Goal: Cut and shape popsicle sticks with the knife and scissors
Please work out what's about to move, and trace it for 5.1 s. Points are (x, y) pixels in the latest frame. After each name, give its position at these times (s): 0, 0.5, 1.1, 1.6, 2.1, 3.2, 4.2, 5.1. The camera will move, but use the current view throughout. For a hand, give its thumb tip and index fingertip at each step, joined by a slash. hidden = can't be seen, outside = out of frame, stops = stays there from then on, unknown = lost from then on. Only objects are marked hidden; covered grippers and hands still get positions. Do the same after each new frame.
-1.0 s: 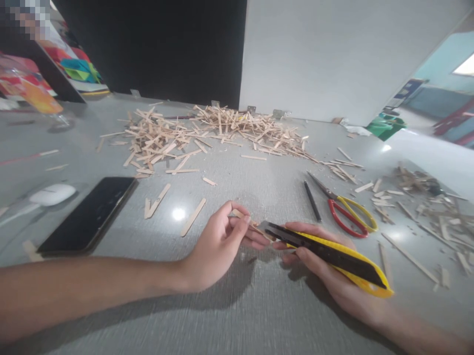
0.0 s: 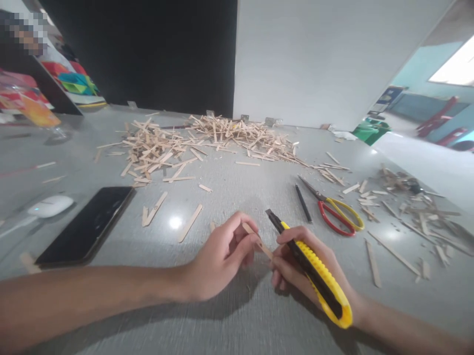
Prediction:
yellow utility knife: (311, 268) (310, 270) (307, 278) (301, 275) (299, 275) (299, 275) (303, 263) (330, 286)
notched popsicle stick: (259, 243) (267, 248) (262, 244) (262, 247) (263, 248) (264, 252) (262, 228) (254, 224)
left hand: (256, 233)/(257, 232) (256, 249)/(268, 231) (257, 249)/(275, 241) (257, 247)/(273, 234) (255, 247)/(272, 233) (254, 249)/(272, 243) (250, 250)/(274, 235) (266, 235)/(264, 235)
right hand: (273, 259)/(281, 246) (276, 261)/(279, 246) (273, 270)/(278, 257) (271, 270)/(274, 257) (272, 272)/(273, 259) (277, 275)/(274, 259) (278, 253)/(282, 243) (288, 269)/(285, 244)

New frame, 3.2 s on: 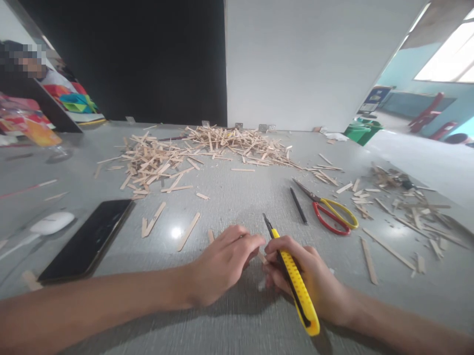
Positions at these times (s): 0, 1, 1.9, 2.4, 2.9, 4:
yellow utility knife: (293, 276) (297, 265) (321, 285) (312, 282) (312, 281) (315, 289)
notched popsicle stick: (260, 255) (256, 233) (249, 229) stops
left hand: (250, 254)/(266, 246) (246, 254)/(267, 238) (259, 239)/(259, 239) (264, 244)/(260, 237) (260, 245)/(262, 237) (260, 240)/(256, 239)
right hand: (274, 278)/(269, 262) (274, 257)/(276, 246) (283, 271)/(279, 247) (282, 267)/(276, 246) (280, 267)/(276, 244) (280, 272)/(276, 250)

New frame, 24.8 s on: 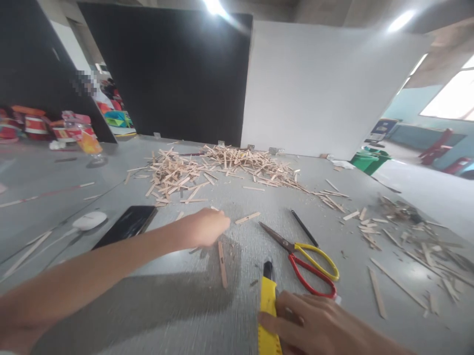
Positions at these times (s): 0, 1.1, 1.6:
yellow utility knife: (268, 311) (336, 240) (336, 240)
plain popsicle stick: hidden (281, 314) (261, 287)
left hand: (229, 242)/(232, 230) (279, 338)/(273, 306) (273, 324)/(266, 295)
right hand: (278, 348)/(260, 328) (339, 217)/(344, 218) (328, 208)/(329, 202)

